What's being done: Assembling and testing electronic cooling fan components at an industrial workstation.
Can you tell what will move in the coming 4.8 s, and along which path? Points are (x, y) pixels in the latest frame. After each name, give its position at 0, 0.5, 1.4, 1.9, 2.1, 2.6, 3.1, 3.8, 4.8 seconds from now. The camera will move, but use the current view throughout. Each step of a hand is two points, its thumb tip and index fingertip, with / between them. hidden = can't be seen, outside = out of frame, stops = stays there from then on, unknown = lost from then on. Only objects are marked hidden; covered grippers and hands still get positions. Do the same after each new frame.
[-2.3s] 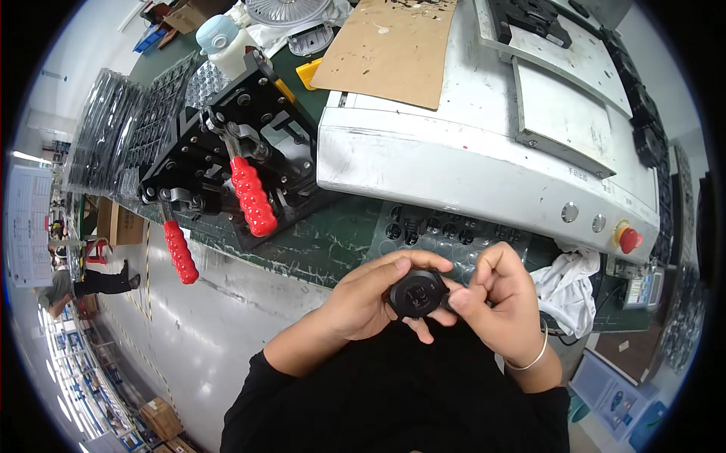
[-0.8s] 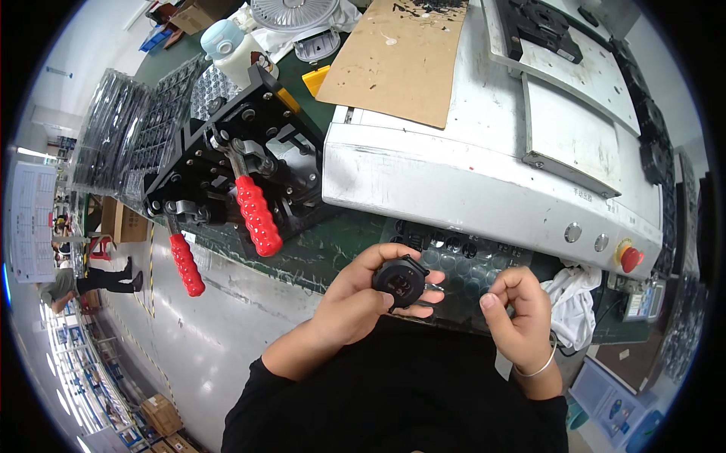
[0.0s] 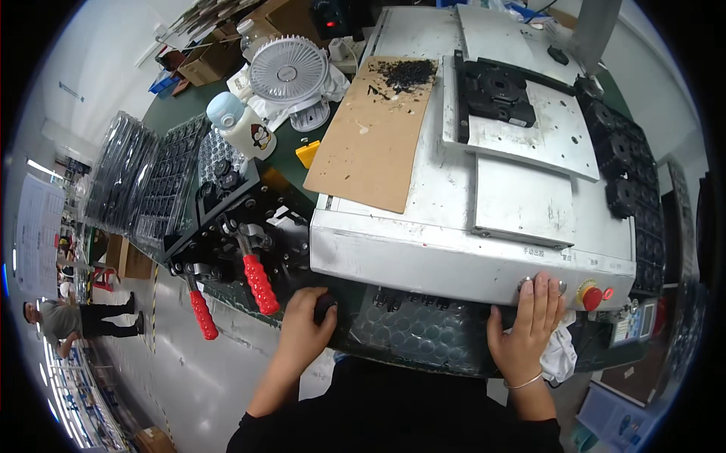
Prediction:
round black plastic housing: (497, 86) (497, 86) hidden hidden (510, 302) (425, 338) (400, 349) (412, 345) (401, 361)
clear plastic sheet with small black discs: (417, 328) (417, 328) (436, 335) (433, 336) (434, 360) (460, 333) (455, 332) stops
left hand: (328, 308)/(319, 290) (434, 225)/(418, 181) (512, 105)/(481, 52) (550, 121)/(507, 12) (507, 312)/(516, 224) (436, 341)/(395, 328) (410, 364)/(391, 312) (415, 363)/(404, 321) (416, 378)/(401, 349)
right hand: (501, 313)/(529, 285) (492, 307)/(519, 287) (469, 345)/(482, 316) (451, 373)/(455, 339) (451, 368)/(452, 334) (427, 369)/(430, 336) (446, 357)/(447, 334) (453, 369)/(453, 360) (412, 363)/(410, 353)

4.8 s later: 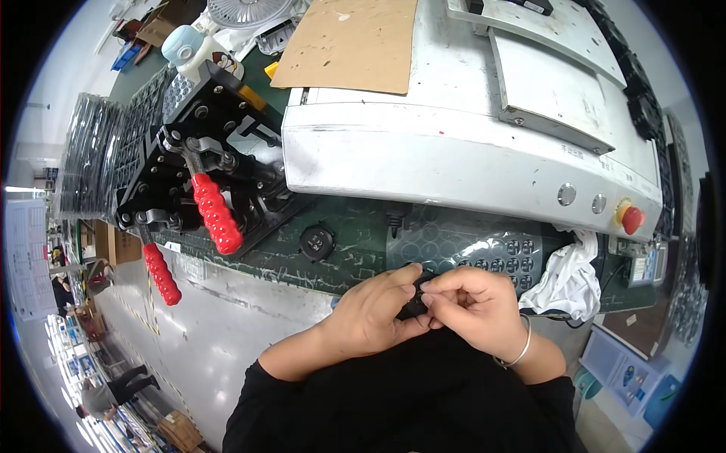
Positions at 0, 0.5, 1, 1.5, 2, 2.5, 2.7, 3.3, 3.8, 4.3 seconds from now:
round black plastic housing: (415, 298) (400, 297) (286, 258) (268, 252) stops
round black plastic housing: hidden hidden hidden hidden hidden (251, 253) (253, 266) (245, 277) (245, 289) (244, 297)
round black plastic housing: hidden hidden hidden hidden hidden (293, 221) (286, 247) (269, 269) (272, 274) (270, 281)
red-handled press lever: (161, 274) (161, 274) (161, 274) (90, 173) (121, 163) stops
red-handled press lever: (216, 213) (216, 213) (228, 221) (146, 96) (153, 93) stops
left hand: (433, 318)/(417, 282) (413, 323)/(386, 283) (307, 274)/(279, 255) (82, 176)/(78, 147) (237, 234)/(231, 201) (264, 264)/(250, 228) (268, 279)/(250, 238) (260, 302)/(244, 243) (257, 314)/(245, 251) (260, 319)/(239, 259)
right hand: (429, 299)/(425, 287) (409, 298)/(410, 289) (235, 230)/(194, 222) (165, 89)/(169, 78) (280, 192)/(287, 156) (290, 243)/(293, 194) (288, 268)/(284, 214) (274, 299)/(269, 241) (279, 306)/(273, 243) (279, 314)/(267, 249)

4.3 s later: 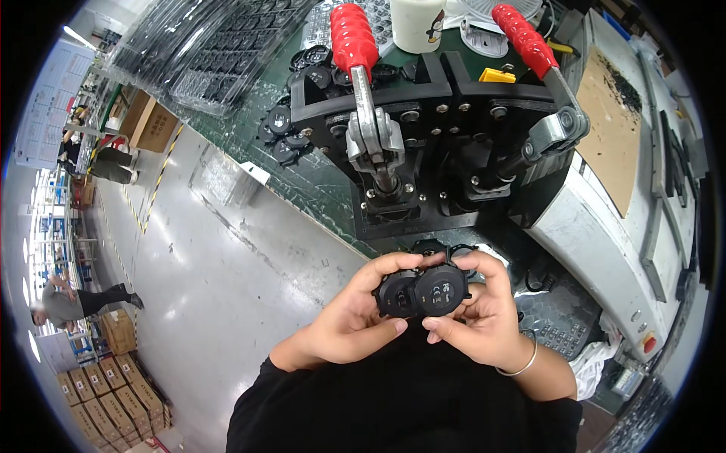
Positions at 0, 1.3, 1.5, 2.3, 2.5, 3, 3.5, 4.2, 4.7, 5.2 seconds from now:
round black plastic housing: (463, 257) (463, 257) (464, 250) (469, 231) hidden hidden hidden hidden hidden hidden
round black plastic housing: (428, 249) (428, 249) (428, 249) (442, 256) hidden hidden hidden hidden hidden hidden
round black plastic housing: (399, 296) (384, 276) (262, 158) hidden hidden hidden hidden hidden hidden hidden
round black plastic housing: (440, 290) (380, 272) (261, 152) hidden hidden hidden hidden hidden hidden hidden
red-handled press lever: (353, 39) (353, 39) (353, 39) (353, 39) (353, 39) (353, 39) (326, 286) (404, 273) stops
left hand: (402, 324)/(419, 253) (364, 287)/(373, 226) (250, 160)/(259, 137) (437, 280)/(436, 247) (397, 235)/(390, 207) (390, 222)/(389, 204) (160, 394)/(412, 34) unknown
right hand: (431, 326)/(454, 257) (428, 309)/(437, 258) (457, 288)/(461, 246) (476, 258)/(483, 217) (471, 224)/(475, 187) (442, 236)/(459, 186) (563, 225)/(580, 150) (556, 344)/(567, 336) (666, 314)/(684, 303) unknown

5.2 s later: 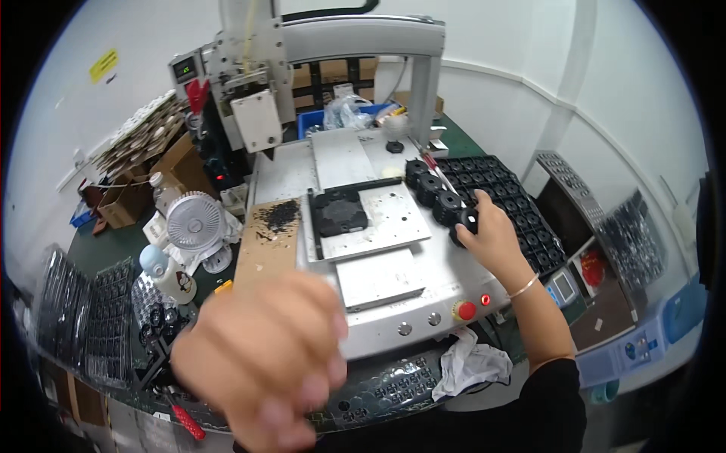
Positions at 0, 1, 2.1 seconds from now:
round black plastic housing: (466, 223) (337, 206) (337, 206)
white cloth: (472, 366) (457, 371) (442, 368)
left hand: (306, 396)/(280, 391) (294, 214)/(283, 207) (439, 390)/(447, 376)
right hand: (455, 227)/(471, 194) (440, 353)/(440, 328) (483, 361)/(497, 332)

